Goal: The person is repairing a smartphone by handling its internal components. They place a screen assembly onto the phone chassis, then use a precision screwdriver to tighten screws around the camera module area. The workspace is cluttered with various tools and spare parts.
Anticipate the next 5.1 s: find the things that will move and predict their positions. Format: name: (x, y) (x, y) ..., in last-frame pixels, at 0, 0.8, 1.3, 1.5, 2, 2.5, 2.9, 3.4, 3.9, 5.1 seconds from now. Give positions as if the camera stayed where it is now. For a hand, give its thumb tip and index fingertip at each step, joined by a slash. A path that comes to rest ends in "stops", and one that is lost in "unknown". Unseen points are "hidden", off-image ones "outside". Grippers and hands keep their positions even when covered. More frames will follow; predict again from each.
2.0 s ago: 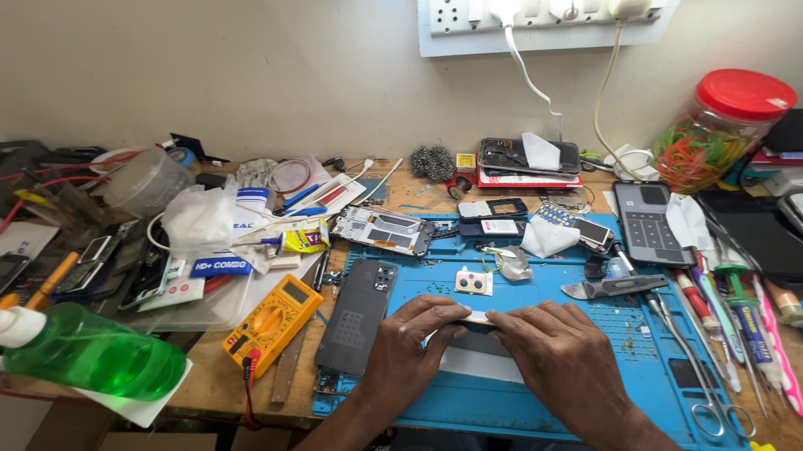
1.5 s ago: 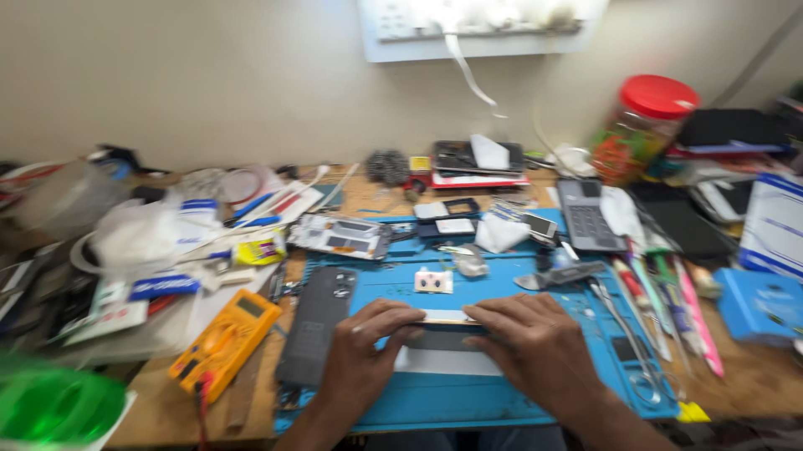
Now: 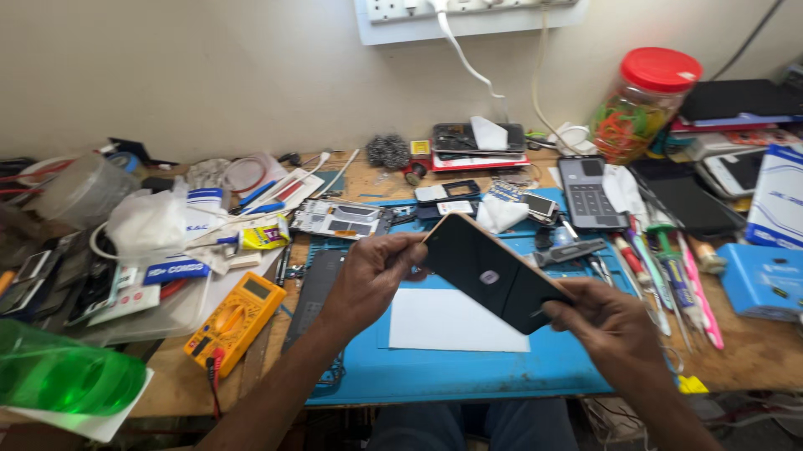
gold smartphone with open back: (493, 273) (474, 316) stops
left hand: (420, 253)/(431, 239) (425, 354)/(421, 303) (449, 371)/(444, 304) (437, 356)/(432, 287) (441, 350)/(440, 285) (451, 335)/(459, 290) (456, 327)/(461, 292) (453, 317)/(467, 294) (442, 318)/(467, 286) (423, 337)/(433, 299)
right hand: (550, 315)/(549, 293) (546, 362)/(512, 324) (463, 369)/(458, 302) (482, 365)/(481, 297) (493, 350)/(487, 292) (492, 355)/(485, 298) (474, 392)/(480, 316) (465, 403)/(469, 328) (508, 347)/(492, 315) (462, 327)/(468, 319)

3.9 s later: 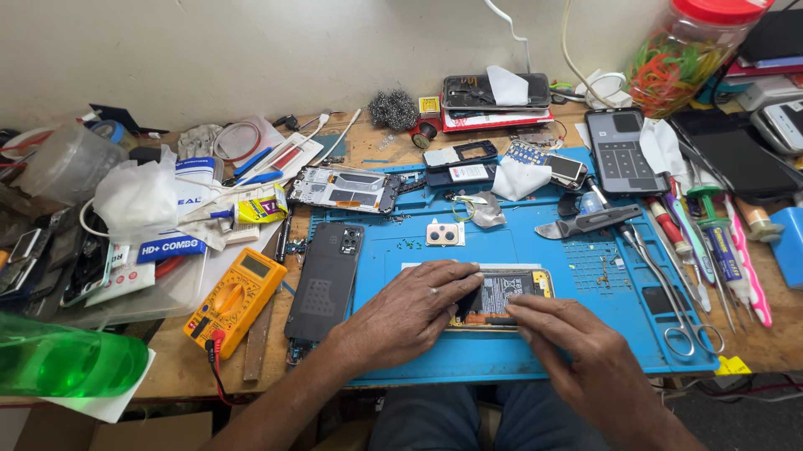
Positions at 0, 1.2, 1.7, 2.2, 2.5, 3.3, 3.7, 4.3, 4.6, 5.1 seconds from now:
left hand: (452, 309)/(480, 274) (432, 328)/(442, 288) (431, 331)/(440, 291) (429, 333)/(440, 293) (429, 330)/(440, 289) (468, 357)/(467, 282) (480, 327)/(486, 276) (422, 339)/(413, 273) (399, 280)/(405, 257) (409, 270)/(407, 270)
right hand: (525, 339)/(507, 306) (474, 317)/(481, 308) (469, 318)/(473, 310) (476, 322)/(488, 309) (490, 313)/(486, 299) (511, 338)/(515, 269) (511, 338)/(510, 281) (522, 350)/(525, 287) stops

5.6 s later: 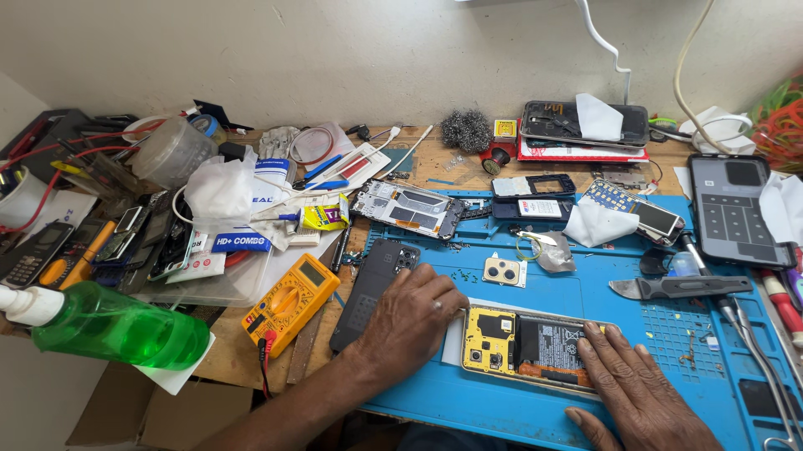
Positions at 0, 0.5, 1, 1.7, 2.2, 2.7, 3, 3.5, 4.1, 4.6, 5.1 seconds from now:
gold camera lens cover: (504, 272) (504, 272) (504, 272) (504, 272) (504, 272) (504, 272) (490, 273) (512, 274) (522, 279) (498, 314) (473, 350)
left hand: (448, 311)/(459, 306) (455, 304)/(453, 304) (462, 379)/(461, 315) (497, 388)/(492, 309) (460, 380)/(460, 311) (411, 381)/(409, 343) (413, 377)/(407, 346) (422, 344)/(422, 314) (508, 268)/(507, 270) (400, 309)/(415, 289) (429, 358)/(441, 330)
right hand: (575, 411)/(586, 343) (573, 412)/(584, 341) (575, 410)/(581, 340) (537, 419)/(550, 335) (551, 404)/(557, 330) (552, 321)/(551, 293) (500, 289)/(499, 260) (527, 276)/(525, 268) (571, 294)/(568, 269) (565, 356)/(555, 332) (496, 341)/(492, 334)

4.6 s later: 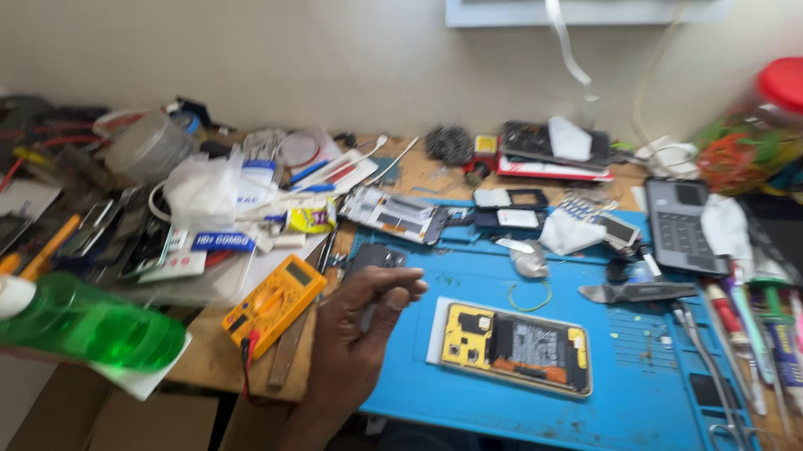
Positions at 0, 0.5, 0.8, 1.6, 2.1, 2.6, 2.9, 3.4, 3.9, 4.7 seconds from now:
gold smartphone with open back: (516, 348) (516, 348) (516, 348) (516, 348) (516, 348) (507, 340) (511, 323) (527, 349) (528, 351) (525, 334)
gold camera lens cover: (486, 307) (462, 339) (458, 337) (464, 343) (467, 343) (457, 344) (462, 312) (489, 308) (495, 311) (480, 290)
left hand: (410, 289)/(422, 273) (424, 344)/(437, 318) (435, 348)/(446, 326) (441, 386)/(456, 343) (439, 389)/(456, 349) (425, 354)/(424, 309) (446, 324)/(436, 292) (490, 313)/(499, 306) (489, 293)/(506, 304) (482, 291)/(486, 286)
right hand: (544, 346)/(534, 326) (483, 334)/(478, 328) (473, 333)/(468, 321) (485, 381)/(478, 340) (484, 394)/(478, 345) (510, 383)/(497, 301) (502, 360)/(523, 283) (508, 311)/(504, 298) (510, 296)/(504, 300) (509, 329)/(523, 267)

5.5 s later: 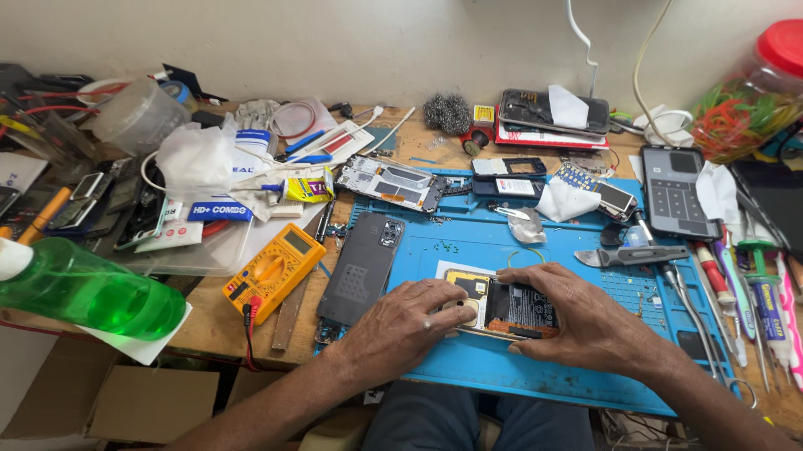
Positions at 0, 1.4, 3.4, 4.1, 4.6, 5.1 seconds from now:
dark precision screwdriver: hidden hidden (742, 296) (571, 243) (499, 217) (499, 218)
left hand: (453, 335)/(472, 313) (491, 384)/(497, 307) (442, 338)/(436, 285) (488, 389)/(478, 319) (478, 376)/(473, 311) (480, 376)/(474, 311)
right hand: (515, 353)/(496, 276) (636, 310)/(626, 276) (738, 300)/(754, 259) (541, 260)/(575, 203) (482, 230)/(499, 197) (483, 231)/(499, 199)

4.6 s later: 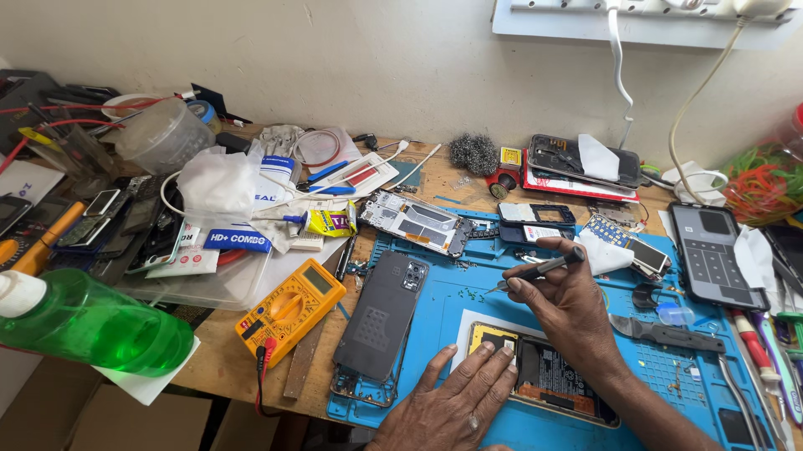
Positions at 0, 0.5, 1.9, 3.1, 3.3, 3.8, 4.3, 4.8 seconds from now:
dark precision screwdriver: (540, 269) (539, 270) (583, 332) (586, 335) (586, 336) (583, 337) (562, 341) (578, 333)
left hand: (512, 447)/(505, 369) (514, 448)/(506, 369) (508, 439)/(503, 371) (511, 428)/(503, 361) (509, 430)/(504, 361) (508, 431)/(505, 362) (485, 403)/(507, 361) (475, 392)/(508, 361)
right hand: (520, 282)/(540, 248) (520, 283)/(538, 249) (567, 347)/(605, 290) (568, 351)/(609, 293) (566, 351)/(607, 294) (566, 352)/(605, 296) (544, 366)/(587, 287) (560, 350)/(617, 280)

